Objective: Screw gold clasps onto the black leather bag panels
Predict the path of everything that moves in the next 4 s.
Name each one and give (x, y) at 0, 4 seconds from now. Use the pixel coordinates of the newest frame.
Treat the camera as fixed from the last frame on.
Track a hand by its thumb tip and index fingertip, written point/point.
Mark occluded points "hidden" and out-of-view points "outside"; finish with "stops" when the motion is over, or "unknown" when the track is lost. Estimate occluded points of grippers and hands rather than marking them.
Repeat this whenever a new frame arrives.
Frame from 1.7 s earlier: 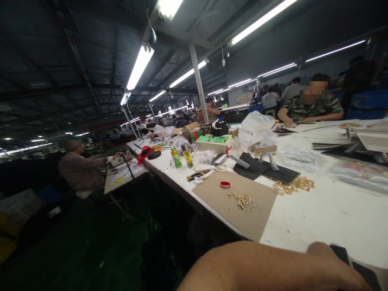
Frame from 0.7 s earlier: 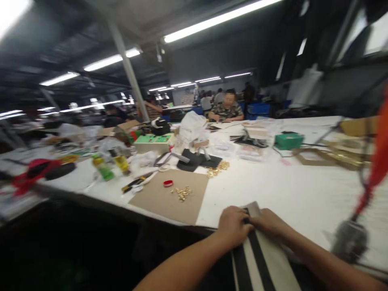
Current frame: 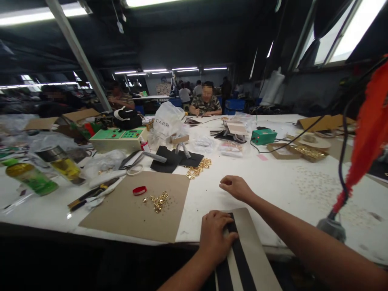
black and beige leather bag panel: (242, 263) outside
right hand: (224, 185)/(224, 184) (239, 220)/(243, 227)

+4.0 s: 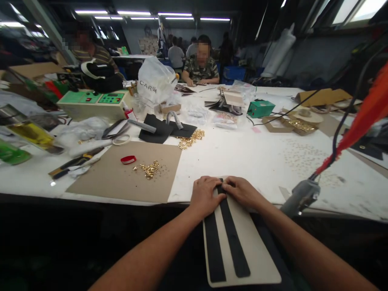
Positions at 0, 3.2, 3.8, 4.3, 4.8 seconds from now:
black and beige leather bag panel: (233, 234) (226, 194) (227, 196) (230, 225) (232, 227)
gray electric screwdriver: (300, 199) (300, 199) (300, 199) (300, 199) (308, 182)
small silver washer: hidden (221, 196) (218, 196) (222, 185) (221, 184)
left hand: (223, 194)/(223, 184) (228, 207)/(224, 192) (230, 207)/(224, 192) (223, 189)/(224, 181) (223, 190)/(223, 183)

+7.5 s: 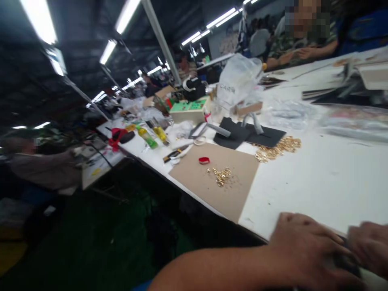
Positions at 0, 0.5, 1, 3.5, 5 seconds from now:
black and beige leather bag panel: (349, 271) (353, 268) outside (315, 272) outside
gold clasp: hidden hidden hidden (262, 181) outside
left hand: (359, 286)/(352, 252) outside/(372, 269) (353, 277)/(350, 256) (291, 239)/(288, 232) outside

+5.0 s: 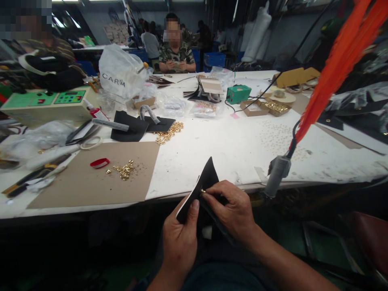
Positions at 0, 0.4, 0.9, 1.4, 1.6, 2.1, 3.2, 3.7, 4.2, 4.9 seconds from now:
black and beige leather bag panel: (203, 202) (205, 213) (225, 277) (231, 289) (224, 241) (208, 211) (214, 194) (214, 195) (208, 215) (204, 217)
gold clasp: (203, 192) (199, 202) (214, 232) (234, 269) (224, 230) hidden hidden hidden hidden hidden
left hand: (197, 201)/(196, 192) (200, 230)/(195, 203) outside/(199, 263) (220, 270)/(221, 256) (218, 239)/(219, 237) (203, 178)/(199, 174) (208, 177)/(203, 170) (208, 178)/(204, 171) (207, 182)/(205, 174) (207, 184)/(205, 176)
right hand: (206, 194)/(206, 196) (206, 230)/(199, 206) outside (252, 286)/(236, 273) (232, 240)/(226, 240) (207, 178)/(211, 182) (301, 164)/(297, 164) (292, 156)/(291, 157) (320, 163)/(317, 165) (205, 180)/(204, 182)

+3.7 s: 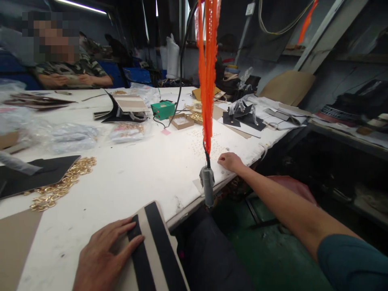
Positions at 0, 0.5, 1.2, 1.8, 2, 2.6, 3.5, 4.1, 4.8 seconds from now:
black and beige leather bag panel: (155, 255) outside outside outside outside outside outside outside outside
gray electric screwdriver: (207, 186) (207, 186) (207, 186) (207, 186) (207, 186) (207, 186) (137, 206) (119, 216) (108, 222)
left hand: (140, 235)/(135, 225) (140, 242)/(135, 232) (140, 245)/(134, 236) (140, 245)/(135, 235) (141, 244)/(135, 235) (140, 243)/(136, 232) (141, 246)/(135, 233) (141, 247)/(137, 235) (134, 245)/(134, 238)
right hand: (220, 161)/(220, 162) (232, 170)/(232, 170) (135, 242)/(135, 247) (135, 241)/(139, 242) (135, 241)/(140, 242) (155, 227)/(160, 225) (102, 230)/(127, 224) (90, 241)/(108, 239) (84, 255)/(104, 244)

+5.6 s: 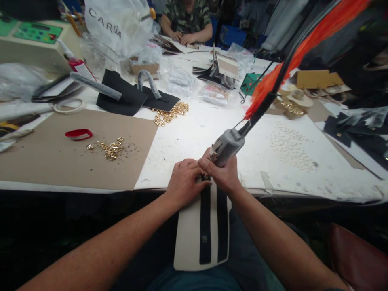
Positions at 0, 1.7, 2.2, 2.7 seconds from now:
black and beige leather bag panel: (202, 220) (208, 262) (206, 242) (204, 226)
gray electric screwdriver: (223, 150) (311, 199) stops
left hand: (208, 179)/(207, 173) (194, 220)/(194, 202) unknown
right hand: (199, 160)/(208, 164) (242, 266)/(238, 247) unknown

